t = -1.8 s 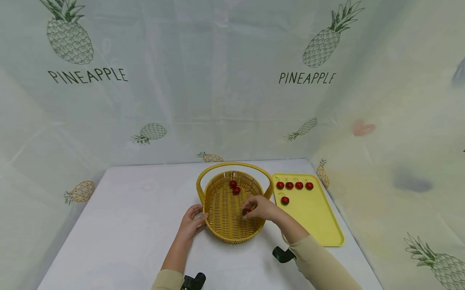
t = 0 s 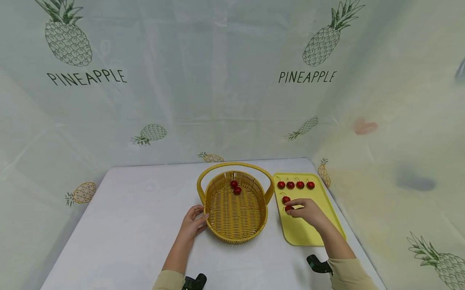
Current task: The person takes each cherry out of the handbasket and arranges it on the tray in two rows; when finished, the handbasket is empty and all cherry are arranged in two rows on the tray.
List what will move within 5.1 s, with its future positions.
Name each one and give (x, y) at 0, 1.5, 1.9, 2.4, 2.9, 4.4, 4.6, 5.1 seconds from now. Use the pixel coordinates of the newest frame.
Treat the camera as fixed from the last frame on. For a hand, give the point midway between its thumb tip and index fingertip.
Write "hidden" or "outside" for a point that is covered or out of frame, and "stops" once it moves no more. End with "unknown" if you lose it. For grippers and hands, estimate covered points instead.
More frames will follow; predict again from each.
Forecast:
dark red cherry: (288, 209) (297, 200) (296, 200) (295, 200) (294, 200) hidden (294, 201) (294, 201)
right hand: (289, 212) (301, 203) (298, 203) (298, 203) (297, 203) (285, 209) (277, 210) (260, 211)

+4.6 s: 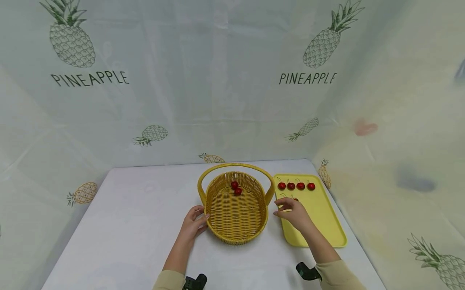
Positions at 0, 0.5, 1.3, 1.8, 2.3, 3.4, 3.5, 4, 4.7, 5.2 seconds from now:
red cherry: (238, 191) (238, 191) (238, 191) (238, 191) (237, 192) (236, 193) (236, 193) (237, 197) (244, 206) (254, 211)
right hand: (277, 211) (261, 212) (240, 200) (238, 194) (236, 194) (233, 197) (233, 198) (234, 203) (242, 212) (252, 217)

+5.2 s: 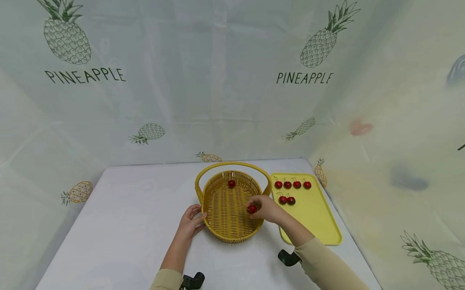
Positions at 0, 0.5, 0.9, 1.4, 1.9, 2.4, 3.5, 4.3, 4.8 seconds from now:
red cherry: (251, 209) (265, 210) (276, 211) (288, 209) (296, 205) (300, 203) stops
right hand: (249, 215) (262, 217) (274, 217) (288, 213) (298, 209) (303, 206) (305, 201) stops

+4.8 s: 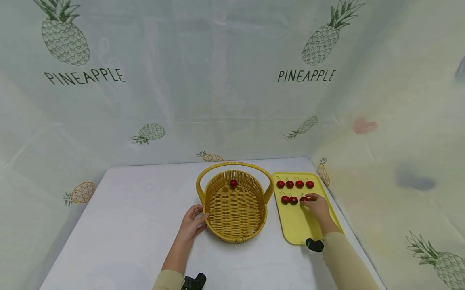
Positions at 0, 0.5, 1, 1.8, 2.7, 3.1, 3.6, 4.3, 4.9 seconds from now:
right hand: (308, 201) (300, 201) (291, 201) (287, 201) (288, 200) (283, 203) (264, 210) (242, 202) (233, 192)

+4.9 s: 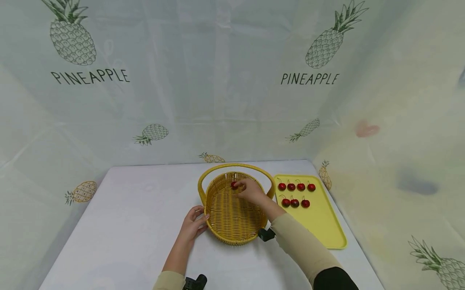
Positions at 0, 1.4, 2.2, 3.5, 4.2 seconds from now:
red cherry: (234, 185) (234, 187) (233, 190) (250, 206) (272, 212)
right hand: (235, 194) (230, 192) (230, 195) (251, 209) (273, 214)

